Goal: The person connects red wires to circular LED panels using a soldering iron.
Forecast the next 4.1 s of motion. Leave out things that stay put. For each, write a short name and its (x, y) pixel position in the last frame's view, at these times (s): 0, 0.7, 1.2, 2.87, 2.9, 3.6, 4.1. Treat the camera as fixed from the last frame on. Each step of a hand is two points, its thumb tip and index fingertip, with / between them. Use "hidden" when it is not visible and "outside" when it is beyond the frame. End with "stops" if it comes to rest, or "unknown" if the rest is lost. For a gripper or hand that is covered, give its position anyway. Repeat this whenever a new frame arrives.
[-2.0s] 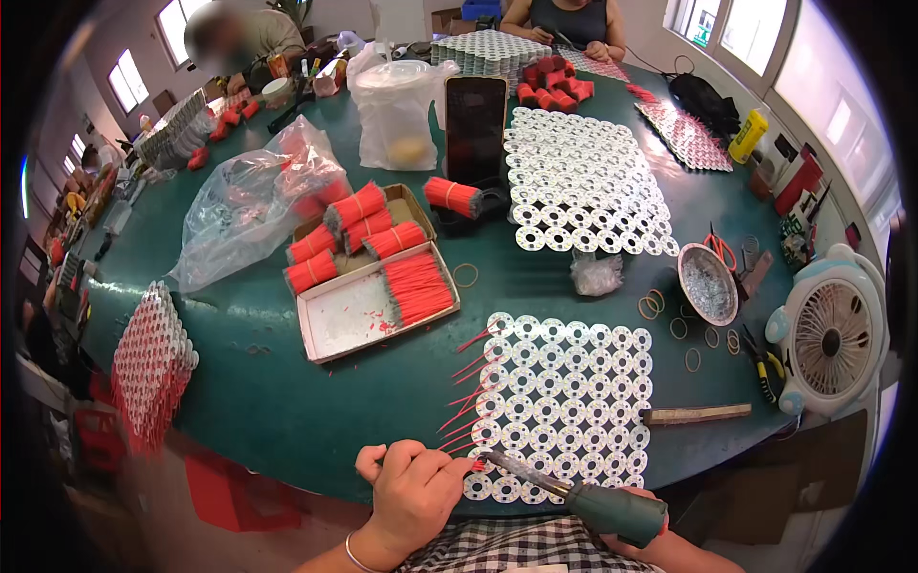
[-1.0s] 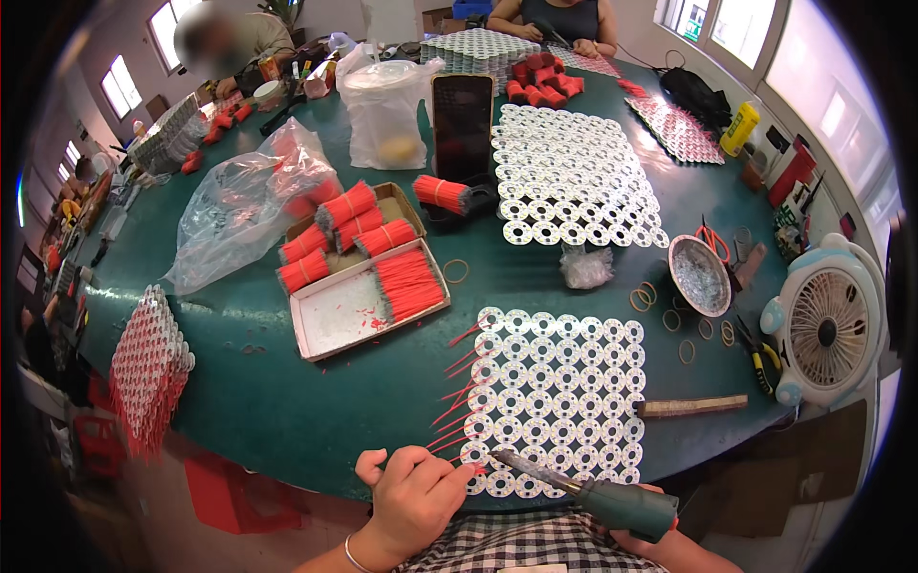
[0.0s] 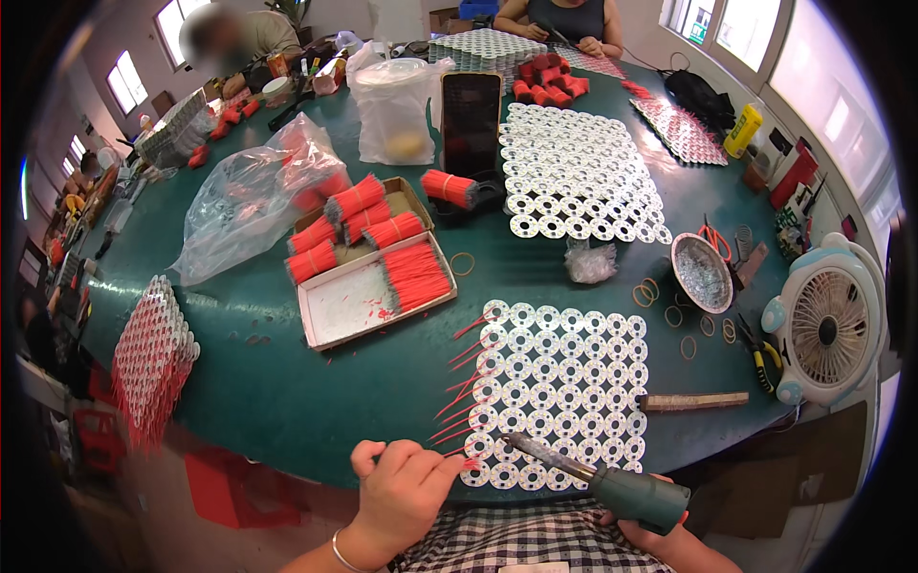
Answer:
green soldering iron: (614, 488) (598, 501) (587, 506) (626, 496) (628, 496) (609, 492) (600, 498)
small bunch of red wires: (468, 463) (468, 478) (468, 479) (473, 481) (474, 480) (500, 458) (499, 457)
left hand: (448, 472)/(457, 462) (450, 488)/(462, 482) (447, 484)/(459, 479) (457, 494)/(466, 485) (456, 494)/(466, 485) (483, 464)/(493, 458) (474, 468)/(493, 458)
right hand: (619, 514)/(612, 489) (606, 527)/(599, 501) (591, 531)/(590, 509) (629, 529)/(620, 495) (633, 529)/(624, 493) (614, 520)/(612, 497) (604, 528)/(606, 498)

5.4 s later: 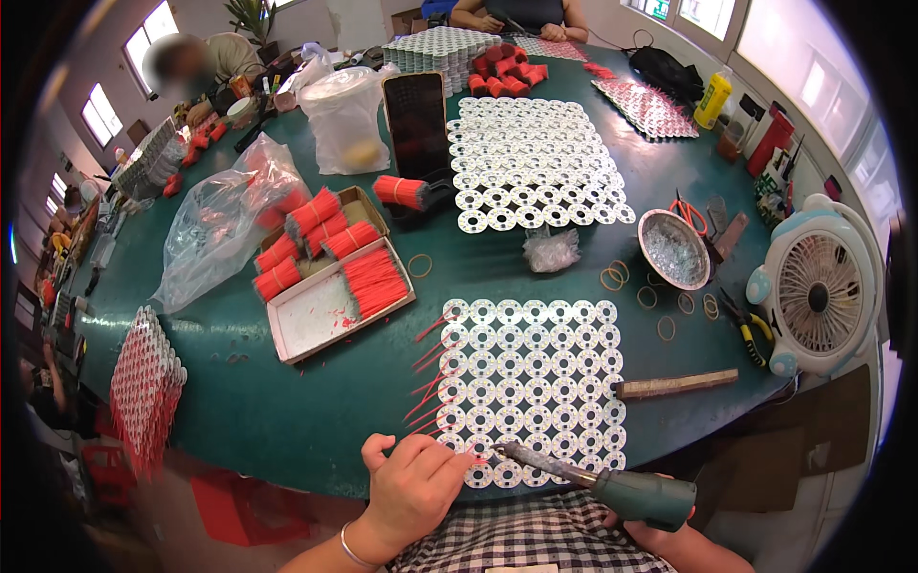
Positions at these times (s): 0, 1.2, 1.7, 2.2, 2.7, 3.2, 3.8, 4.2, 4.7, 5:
green soldering iron: (620, 490) (603, 500) (606, 507) (599, 511) (604, 507) (634, 460) (605, 475) (596, 475) (687, 375) (657, 398)
small bunch of red wires: (475, 460) (468, 475) (470, 478) (468, 479) (468, 478) (464, 464) (479, 435) (482, 433) hidden hidden
left hand: (462, 468)/(468, 460) (453, 490)/(463, 481) (457, 497)/(463, 486) (459, 496)/(463, 488) (460, 495)/(464, 490) (450, 486)/(460, 474) (464, 455)/(474, 444) (468, 454)/(477, 440) (432, 385)/(432, 366) (377, 274)/(378, 260)
right hand: (620, 516)/(608, 494) (608, 526)/(599, 505) (616, 532)/(605, 513) (611, 537)/(603, 515) (608, 537)/(605, 512) (643, 493)/(631, 460) (610, 504)/(605, 481) (606, 501)/(606, 471) (689, 417)/(679, 382) (659, 442)/(653, 402)

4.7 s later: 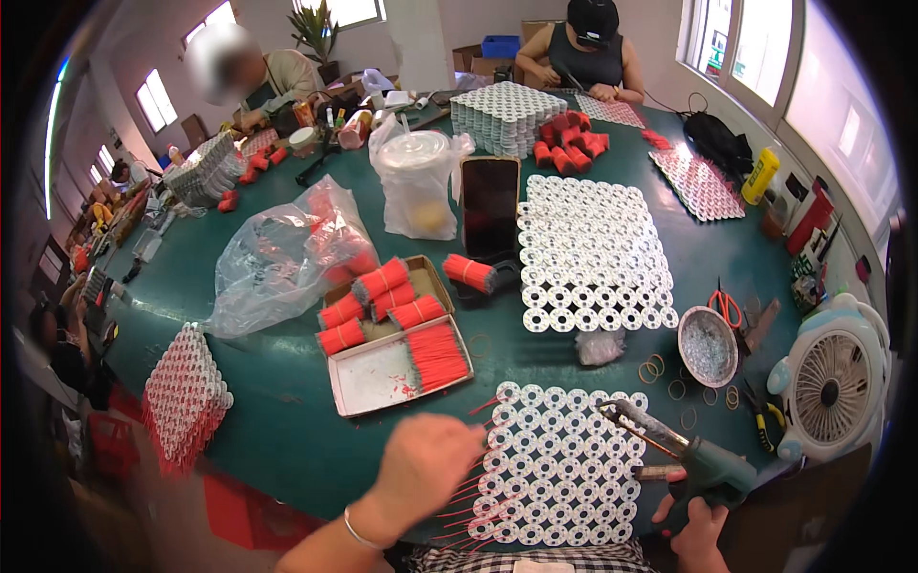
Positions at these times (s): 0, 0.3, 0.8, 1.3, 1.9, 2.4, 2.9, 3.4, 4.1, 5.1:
green soldering iron: (699, 460) (669, 476) (674, 494) (674, 480) (694, 416) (660, 405) (624, 446) (612, 441) (650, 438) (619, 451)
small bunch of red wires: hidden hidden (441, 329) (417, 368) (437, 440) (518, 409) (523, 406) (523, 405) (524, 406) (526, 417)
left hand: (477, 452)/(480, 436) (434, 340)/(436, 326) (438, 330)/(441, 322) (422, 369)/(429, 365) (435, 436)/(448, 432) (491, 420)/(504, 407) (509, 415)/(511, 411) (509, 414)/(514, 406) (508, 411)/(514, 400) (506, 428)/(518, 414)
right hand: (693, 497)/(691, 464) (664, 515)/(666, 479) (666, 533)/(671, 497) (670, 515)/(667, 485) (697, 456)/(694, 418) (673, 439)/(662, 410) (630, 474)/(635, 450) (620, 475)/(630, 436) (646, 470)/(650, 449) (627, 480)/(634, 449)

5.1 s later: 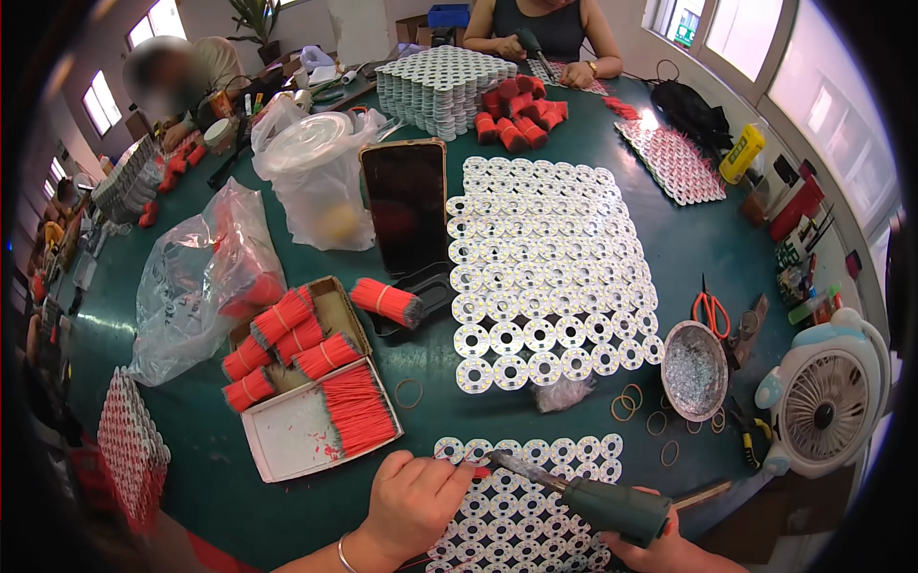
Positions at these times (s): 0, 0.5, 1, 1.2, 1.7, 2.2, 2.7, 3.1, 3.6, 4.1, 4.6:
green soldering iron: (590, 500) (624, 492) (593, 519) (588, 520) (584, 520) (600, 520) (589, 524) (592, 522) (608, 522) (584, 535) (582, 534)
small bunch of red wires: (478, 471) (475, 473) (474, 483) (475, 482) (476, 482) (477, 487) (478, 490) (478, 487) (465, 511) stops
left hand: (455, 483)/(468, 469) (454, 481)/(463, 472) (453, 497)/(463, 489) (455, 495)/(463, 489) (458, 495)/(464, 490) (457, 498)/(462, 492) (459, 501)/(466, 493) (460, 500)/(467, 494) (444, 516)/(450, 508) (447, 517)/(456, 506) (452, 514)/(455, 506)
right hand: (599, 532)/(607, 498) (617, 526)/(615, 498) (596, 552)/(607, 522) (592, 553)/(610, 512) (589, 551)/(593, 519) (597, 551)/(610, 518) (593, 558)/(604, 524) (596, 553)/(601, 525) (610, 553)/(608, 536) (587, 569)/(602, 528) (584, 568)/(597, 530)

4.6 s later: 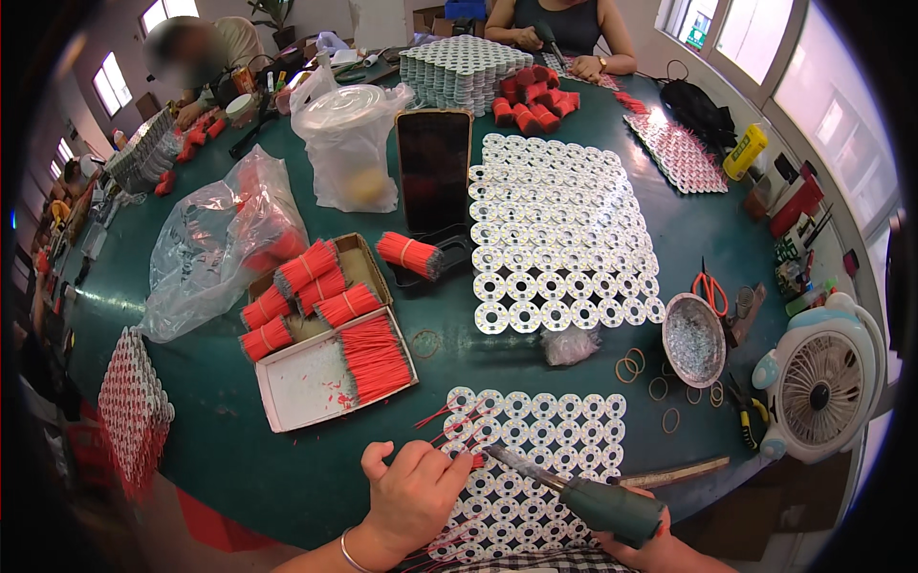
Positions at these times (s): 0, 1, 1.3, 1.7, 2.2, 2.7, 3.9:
green soldering iron: (585, 499) (591, 507) (589, 508) (592, 507) (591, 510) (596, 516) (582, 518)
small bunch of red wires: (475, 461) (479, 469) (480, 468) (480, 467) (448, 480) (477, 483) (472, 483)
left hand: (460, 470)/(463, 462) (464, 474)/(468, 470) (464, 474)/(468, 470) (468, 473)/(463, 475) (424, 489)/(436, 482) (459, 499)/(466, 489) (449, 493)/(460, 486)
right hand: (587, 534)/(600, 494) (591, 540)/(610, 495) (590, 543)/(607, 498) (587, 543)/(604, 501) (588, 546)/(609, 497) (596, 548)/(612, 509) (583, 551)/(598, 510)

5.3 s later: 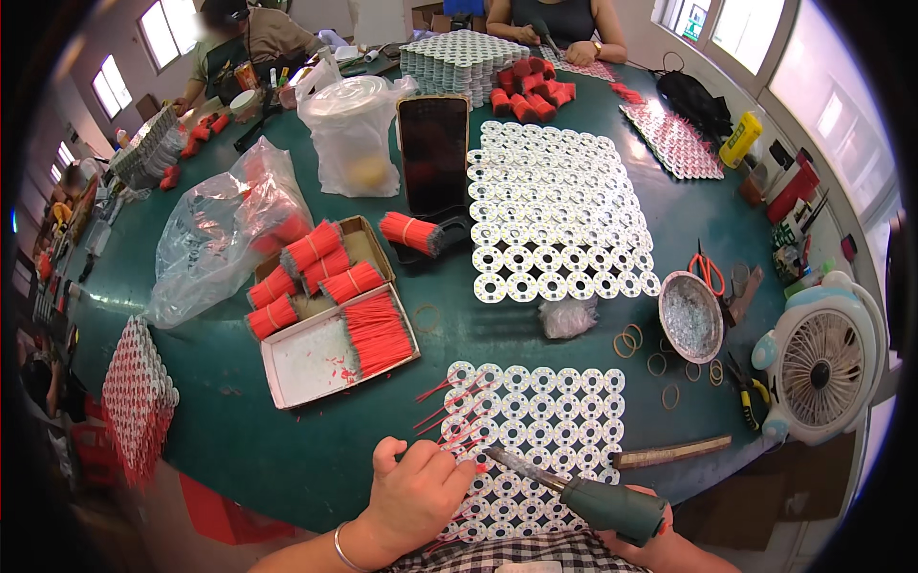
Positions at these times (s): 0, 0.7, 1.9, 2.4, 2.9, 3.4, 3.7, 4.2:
green soldering iron: (587, 499) (620, 489) (586, 524) (594, 518) (676, 464) (631, 425) (610, 433) (604, 435)
small bunch of red wires: (478, 467) (479, 467) (472, 489) (474, 488) (419, 471) (506, 390) (504, 392) hidden
left hand: (460, 475)/(466, 470) (462, 475)/(466, 469) (453, 498)/(464, 489) (454, 498)/(465, 488) (398, 473)/(400, 465) (490, 398)/(498, 393) (488, 401)/(494, 396) unknown
right hand: (591, 531)/(607, 490) (620, 523)/(614, 488) (587, 544)/(580, 531) (591, 543)/(586, 519) (663, 492)/(660, 467) (642, 456)/(631, 429) (617, 466)/(623, 434) (614, 470)/(623, 435)

